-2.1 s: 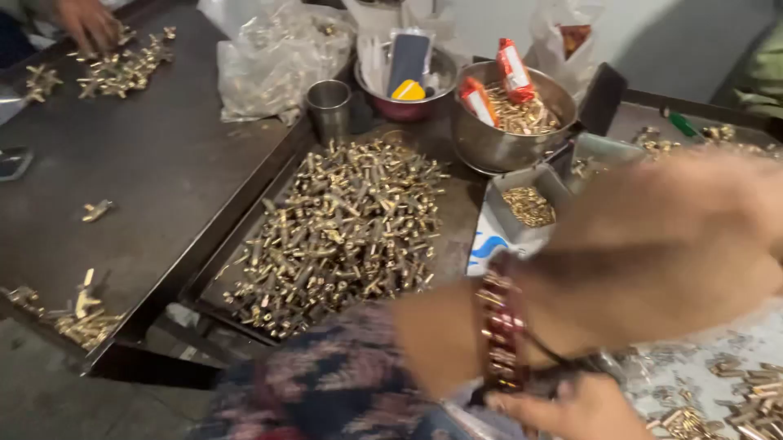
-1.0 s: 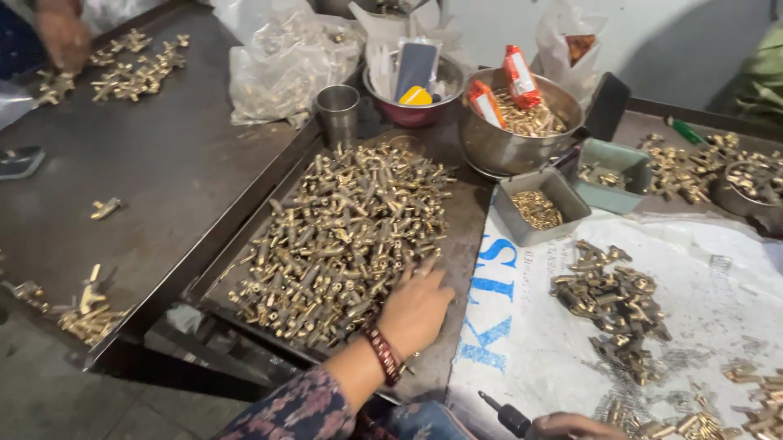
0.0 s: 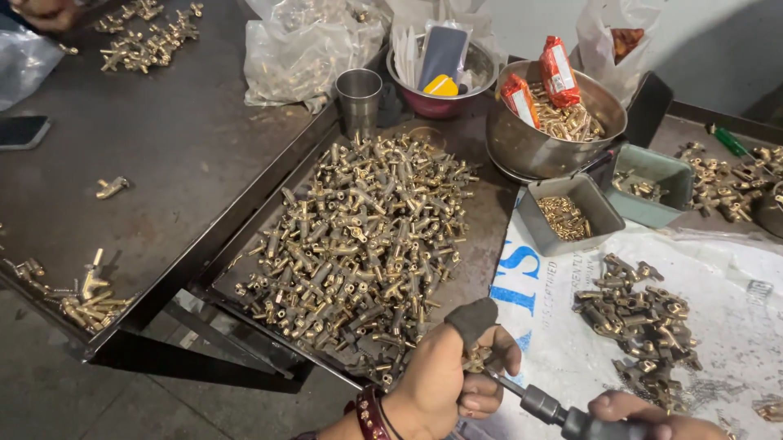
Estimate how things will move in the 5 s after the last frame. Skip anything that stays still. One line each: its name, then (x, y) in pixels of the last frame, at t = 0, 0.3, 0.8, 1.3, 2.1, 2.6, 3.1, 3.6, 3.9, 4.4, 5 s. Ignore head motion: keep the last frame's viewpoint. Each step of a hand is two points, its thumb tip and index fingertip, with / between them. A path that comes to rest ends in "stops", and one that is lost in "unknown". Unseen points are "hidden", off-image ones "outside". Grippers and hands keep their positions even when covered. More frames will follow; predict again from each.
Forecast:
grey electric screwdriver: (599, 428) (610, 428) (608, 427) (596, 429) (595, 434) outside outside outside outside outside outside
brass valve fitting: (477, 359) (488, 369) (483, 375) (479, 381) (437, 336) (105, 144) stops
brass valve fitting: hidden hidden hidden hidden hidden hidden (490, 378) (490, 374) (492, 376) (495, 394) (119, 176)
left hand: (485, 308)/(504, 362) (495, 317)/(512, 355) (495, 323)/(515, 364) (487, 332)/(508, 367) (417, 301)/(427, 315) (446, 349)/(447, 347) (491, 339)/(491, 364) (483, 319)/(504, 362) (485, 326)/(509, 367) (499, 344)/(513, 380) (412, 323)/(415, 304)
right hand: (676, 435)/(656, 424) (672, 413)/(660, 407) (677, 419)/(660, 413) (663, 433)/(635, 415) outside/(641, 438) outside outside outside outside outside outside/(634, 434)

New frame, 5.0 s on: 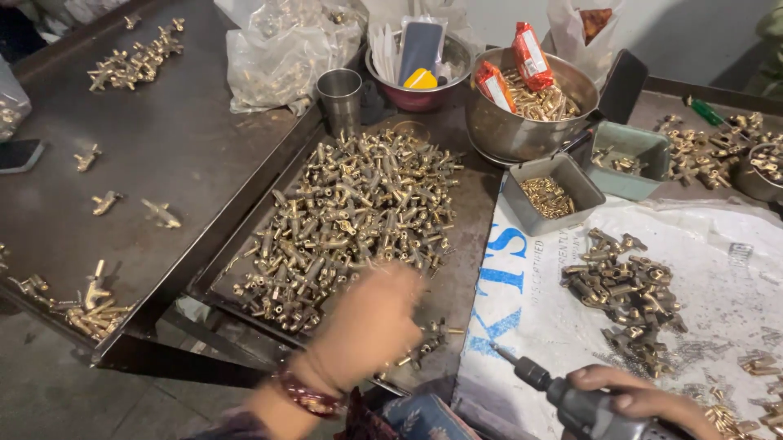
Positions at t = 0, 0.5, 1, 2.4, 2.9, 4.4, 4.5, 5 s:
grey electric screwdriver: (597, 412) (592, 419) (583, 427) (583, 415) (584, 428) (563, 429) (577, 426) (547, 428)
brass valve fitting: hidden (465, 326) (470, 349) (114, 178) stops
brass valve fitting: hidden hidden hidden hidden (476, 346) (409, 294) (273, 203) (84, 198)
left hand: (401, 310)/(403, 291) (468, 295)/(478, 313) (479, 307)/(495, 358) (435, 332)/(452, 320) (485, 310)/(487, 340) (398, 303)/(389, 307) (307, 228)/(302, 230) (380, 292)/(408, 283)
right hand: (644, 421)/(621, 399) (638, 423)/(620, 398) (636, 437)/(609, 422) (620, 423)/(601, 392) (637, 434)/(607, 400) outside outside/(610, 425) outside

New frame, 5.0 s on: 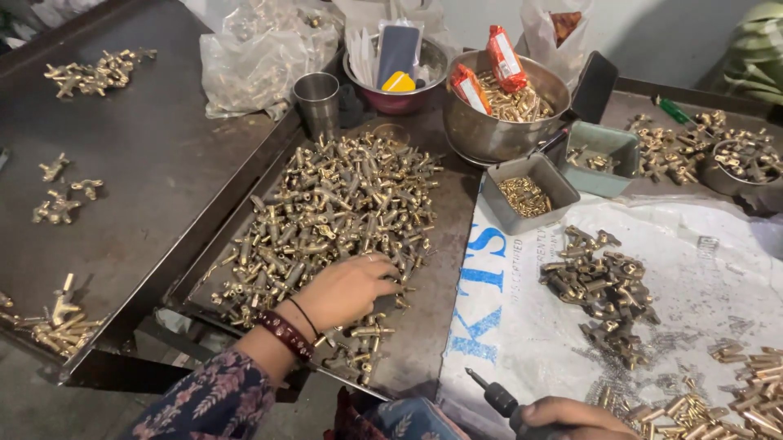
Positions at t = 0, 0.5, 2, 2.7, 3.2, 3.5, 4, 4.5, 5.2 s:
grey electric screwdriver: (536, 424) (563, 427) (594, 405) (582, 411) (585, 423) (583, 416) (585, 409) (580, 410) (573, 423)
brass valve fitting: hidden (454, 360) (462, 360) (137, 206) hidden hidden hidden hidden hidden
left hand: (368, 295)/(396, 285) (471, 321)/(469, 353) (454, 316)/(483, 335) (383, 281)/(390, 261) (392, 287)/(408, 278) (452, 311)/(464, 312) (459, 303)/(466, 305) (444, 292)/(453, 318) (418, 271)/(413, 265)
right hand: (567, 439)/(562, 439) (610, 438)/(587, 424) (597, 421)/(607, 370) (619, 424)/(608, 383) (591, 435)/(588, 386) (565, 435)/(587, 384) (625, 415)/(606, 387) (620, 416)/(597, 389) (605, 429)/(582, 398)

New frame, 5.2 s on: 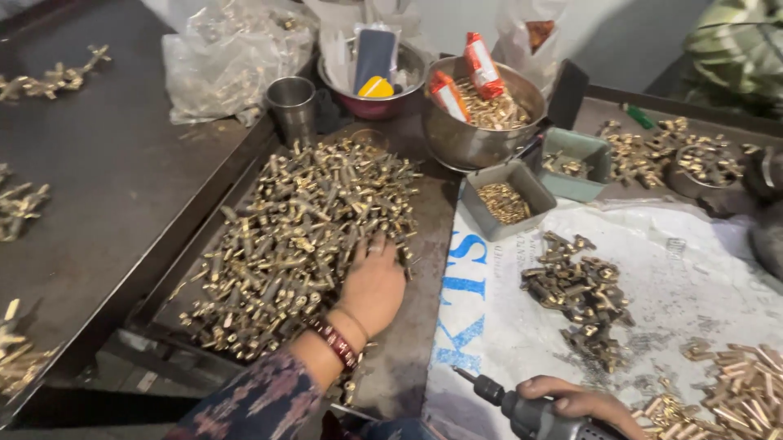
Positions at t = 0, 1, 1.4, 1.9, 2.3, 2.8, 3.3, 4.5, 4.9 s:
grey electric screwdriver: (551, 423) (565, 406) (568, 409) (532, 416) (508, 421) (484, 426) (473, 420) (552, 414) (537, 415)
brass valve fitting: hidden (449, 351) (441, 352) (446, 367) (425, 366) (42, 193) stops
left hand: (395, 277)/(390, 270) (454, 311)/(472, 346) (447, 298)/(473, 342) (468, 330)/(483, 361) (416, 335)/(422, 343) (406, 292)/(409, 288) (423, 266)/(429, 265) (449, 303)/(466, 339) (458, 314)/(474, 348)
right hand: (580, 427)/(558, 397) (574, 427)/(583, 379) (585, 413)/(588, 379) unknown

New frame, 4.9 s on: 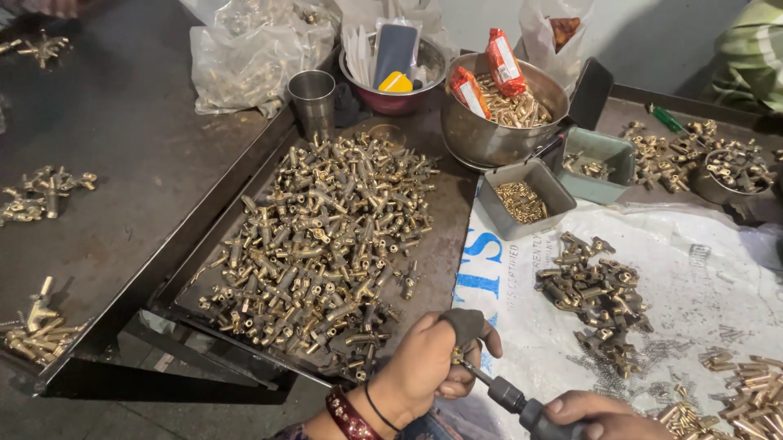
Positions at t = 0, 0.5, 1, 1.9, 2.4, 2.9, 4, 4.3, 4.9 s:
grey electric screwdriver: (551, 424) (564, 422) (551, 430) (546, 423) (529, 423) (561, 412) (592, 419) (571, 425) (554, 421)
brass valve fitting: (459, 354) (270, 220) (56, 127) stops
brass valve fitting: hidden hidden hidden (460, 353) (465, 368) (164, 153) stops
brass valve fitting: hidden hidden hidden hidden hidden hidden (459, 356) (457, 360) (452, 326)
left hand: (474, 318)/(490, 353) (330, 272)/(323, 264) (430, 301)/(435, 297) (464, 306)/(476, 352) (464, 333)/(485, 357) (350, 287)/(354, 265) (465, 302)/(499, 356) (470, 313)/(489, 340) (403, 282)/(401, 277)
right hand: (596, 438)/(586, 435) (619, 429)/(600, 417) outside/(570, 421) (592, 433)/(580, 425) (581, 429)/(569, 427) (607, 412)/(583, 404) (633, 423)/(609, 397) (613, 427)/(593, 402) (594, 424)/(569, 402)

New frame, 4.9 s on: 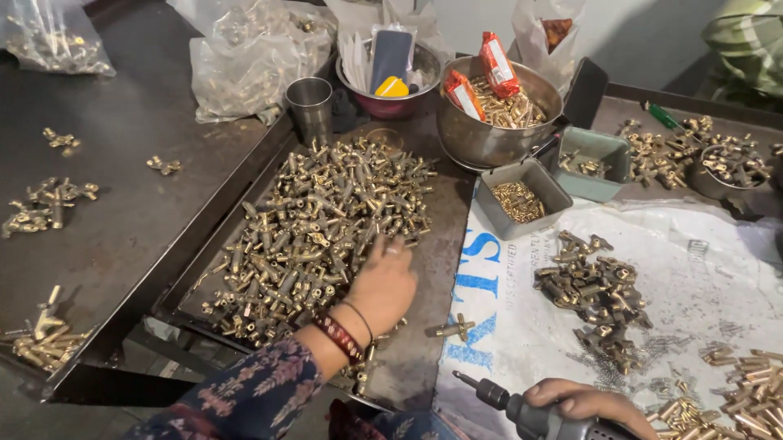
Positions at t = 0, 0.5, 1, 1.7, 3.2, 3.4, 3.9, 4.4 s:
grey electric screwdriver: (557, 424) (569, 418) (574, 424) (587, 416) (563, 423) (557, 427) (586, 415) (579, 420)
brass valve fitting: (453, 329) (453, 329) (453, 329) (453, 329) (453, 346) (450, 360) (450, 364) (453, 378)
brass valve fitting: hidden (453, 352) (458, 352) (394, 302) (105, 182) (105, 182) hidden hidden
left hand: (405, 287)/(403, 282) (470, 316)/(475, 350) (459, 302)/(481, 344) (403, 304)/(410, 310) (452, 331)/(455, 338) (459, 324)/(468, 359) (446, 314)/(473, 347) (453, 335)/(477, 355)
right hand: (596, 426)/(571, 405) (606, 416)/(585, 393) (614, 428)/(591, 402) (626, 427)/(600, 400) (603, 431)/(581, 401) (603, 435)/(576, 408) (603, 436)/(591, 390) (623, 419)/(585, 386)

